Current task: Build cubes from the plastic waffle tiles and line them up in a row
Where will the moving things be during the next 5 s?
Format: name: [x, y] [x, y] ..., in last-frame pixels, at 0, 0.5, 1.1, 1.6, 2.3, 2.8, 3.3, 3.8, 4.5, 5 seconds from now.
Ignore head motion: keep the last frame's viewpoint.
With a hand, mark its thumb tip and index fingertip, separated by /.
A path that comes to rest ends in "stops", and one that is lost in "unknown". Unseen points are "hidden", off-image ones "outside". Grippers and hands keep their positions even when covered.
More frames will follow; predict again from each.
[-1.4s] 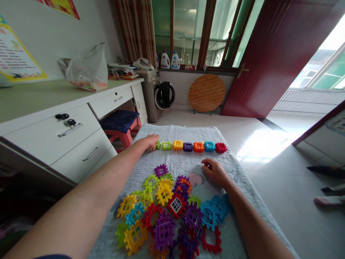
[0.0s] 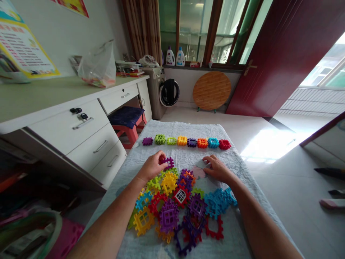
purple waffle tile: [167, 163] [161, 154] [162, 153] [166, 162] [166, 165] [167, 163] [167, 163] [175, 164] stops
purple waffle tile: [187, 177] [187, 177] [187, 177] [187, 176] [193, 166] [190, 167] [186, 165] [189, 166] [175, 164] [176, 162]
left hand: [167, 164]/[165, 160] [160, 157]/[163, 151] [160, 158]/[163, 152] [166, 164]/[167, 155] [161, 171]/[171, 158] [168, 170]/[171, 157] [170, 171]/[171, 158] [173, 168]/[176, 154] [161, 166]/[170, 155] [173, 169]/[176, 157]
right hand: [206, 169]/[202, 161] [206, 169]/[202, 161] [201, 169]/[196, 161] [196, 182]/[181, 173] [193, 173]/[194, 163] [192, 173]/[190, 160] [191, 172]/[188, 159] [192, 172]/[189, 160] [178, 170]/[173, 158] [192, 165]/[188, 150]

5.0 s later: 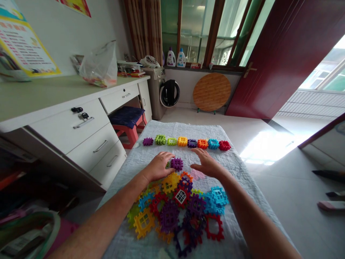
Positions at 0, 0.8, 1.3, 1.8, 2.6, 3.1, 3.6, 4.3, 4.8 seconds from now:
purple waffle tile: [176, 165] [179, 167] [148, 144] [151, 141] [149, 141] [149, 141] hidden hidden hidden
purple waffle tile: [177, 163] [180, 165] [148, 142] stops
red tile with white window: [181, 196] [181, 196] [181, 196] [181, 196] [181, 196] [182, 197] [185, 191] [190, 180] [190, 180]
red tile with round opening: [158, 204] [158, 204] [158, 204] [158, 204] [158, 204] [157, 198] [156, 192] [159, 185] [159, 185]
purple window tile: [169, 217] [169, 217] [169, 217] [169, 217] [169, 217] [173, 212] [173, 199] [172, 184] [169, 183]
purple window tile: [196, 206] [196, 206] [196, 206] [196, 206] [196, 206] [196, 206] [202, 199] [197, 181] [197, 181]
yellow waffle tile: [170, 183] [170, 183] [170, 183] [170, 183] [170, 183] [170, 183] [174, 177] [175, 166] [175, 166]
left hand: [174, 169]/[177, 158] [175, 172]/[179, 166] [147, 150]/[150, 140] [145, 147]/[151, 140] [149, 148]/[152, 130] outside/[190, 213] [190, 224]/[194, 195] [224, 233]/[227, 227] [171, 218]/[178, 188]
right hand: [192, 166]/[189, 151] [206, 169]/[202, 160] [205, 169]/[202, 161] [205, 169]/[202, 161] [205, 169]/[201, 160] [194, 187]/[189, 170] [198, 176]/[194, 166] [205, 167]/[202, 161] [206, 167]/[203, 162]

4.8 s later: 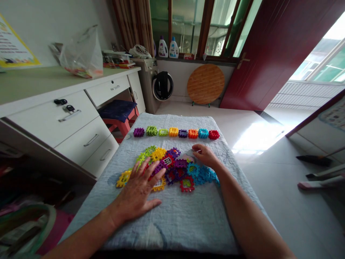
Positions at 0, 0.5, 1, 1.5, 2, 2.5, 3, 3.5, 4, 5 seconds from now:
light blue waffle tile: hidden [196, 171] [196, 171] [196, 164] [201, 159] [200, 159] [202, 157] [202, 157] [200, 160] [203, 159]
left hand: [159, 198]/[166, 171] [150, 189]/[154, 166] [156, 177]/[161, 162] [169, 167]/[172, 161] [154, 158]/[153, 153] [155, 160]/[155, 157] [155, 160]/[155, 157] [153, 157]/[153, 155] [152, 157]/[152, 155] [145, 154]/[143, 154]
right hand: [194, 154]/[192, 149] [194, 154]/[191, 150] [198, 152]/[196, 148] [198, 168]/[194, 158] [206, 157]/[205, 152] [205, 178]/[200, 166] [206, 161]/[204, 152] [211, 162]/[199, 149] [208, 166]/[195, 155] [206, 167]/[200, 154]

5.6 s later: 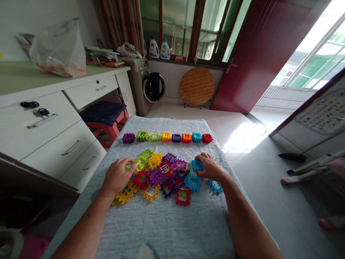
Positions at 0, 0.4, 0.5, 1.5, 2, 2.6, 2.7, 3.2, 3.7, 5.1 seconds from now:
light blue waffle tile: [197, 165] [196, 166] [196, 163] [195, 135] stops
light blue waffle tile: [192, 183] [192, 183] [192, 183] [192, 183] [192, 183] [191, 179] [191, 178] [191, 175] hidden [194, 179]
left hand: [136, 163]/[134, 163] [136, 164]/[134, 163] [136, 164]/[134, 163] [136, 164]/[134, 163] [137, 164]/[134, 163] [140, 164]/[138, 161] [139, 164]/[139, 161] [140, 164]/[139, 159] [140, 166]/[140, 162] [145, 168]/[146, 164]
right hand: [200, 172]/[195, 161] [199, 174]/[195, 163] [200, 171]/[196, 160] [197, 142]/[194, 132] [204, 144]/[202, 132] [192, 191]/[187, 173] [192, 185]/[187, 171] [195, 163]/[192, 166] [181, 168]/[177, 162] [173, 168]/[174, 162]

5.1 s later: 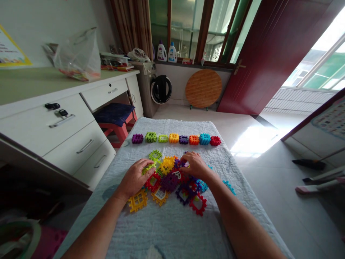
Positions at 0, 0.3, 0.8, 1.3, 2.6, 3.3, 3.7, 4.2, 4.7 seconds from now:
dark purple waffle tile: [180, 164] [180, 164] [186, 156] [190, 156] [183, 137] stops
right hand: [181, 170]/[181, 164] [182, 166]/[179, 162] [186, 163]/[183, 153] [190, 161]/[188, 152] [184, 141]/[183, 134] [183, 144]/[183, 136] [183, 144]/[181, 135] [184, 145]/[180, 135] [183, 155]/[181, 141]

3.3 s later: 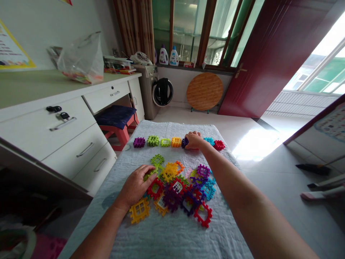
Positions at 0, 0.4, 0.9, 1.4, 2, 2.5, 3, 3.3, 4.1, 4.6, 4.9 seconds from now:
red tile with white window: [177, 187] [177, 187] [177, 187] [177, 187] [181, 190] [182, 192] [189, 179] stops
red tile with round opening: hidden hidden hidden hidden [155, 188] [155, 188] [154, 187] [156, 186] [186, 164] [187, 169] [187, 172]
left hand: [156, 174]/[156, 170] [156, 174]/[156, 170] [156, 174]/[156, 170] [155, 173]/[154, 169] [153, 173]/[153, 169] [142, 168]/[144, 165] [151, 176]/[151, 179] [153, 177]/[156, 179] [150, 176]/[155, 172] stops
right hand: [186, 148]/[185, 140] [186, 149]/[184, 139] [187, 149]/[182, 139] [187, 161]/[184, 145] [177, 199]/[171, 186] [176, 195]/[168, 185] [153, 223]/[149, 198] [154, 207]/[153, 193] [190, 166]/[189, 160] [196, 178]/[185, 161] [195, 177]/[187, 163]

